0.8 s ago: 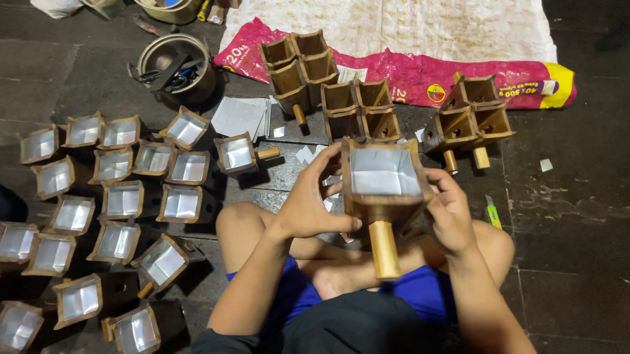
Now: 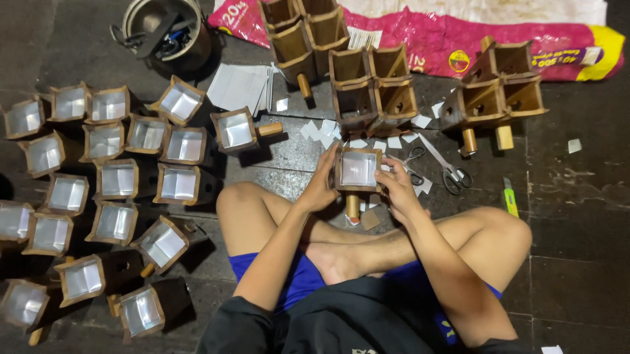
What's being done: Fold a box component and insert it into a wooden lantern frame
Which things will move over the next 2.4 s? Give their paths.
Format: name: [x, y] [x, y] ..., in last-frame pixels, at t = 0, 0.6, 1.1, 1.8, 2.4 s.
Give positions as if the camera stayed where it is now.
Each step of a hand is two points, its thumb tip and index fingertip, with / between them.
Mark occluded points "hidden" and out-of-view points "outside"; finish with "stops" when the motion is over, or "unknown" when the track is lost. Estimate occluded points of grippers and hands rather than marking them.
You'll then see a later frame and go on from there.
left hand: [342, 192]/[338, 144] [336, 158]/[332, 152] [336, 161]/[334, 155] [336, 161]/[333, 159] [338, 176]/[334, 157]
right hand: [375, 171]/[379, 159] [371, 169]/[379, 158] [376, 168]/[382, 160] [375, 167]/[383, 160] [361, 181]/[361, 180]

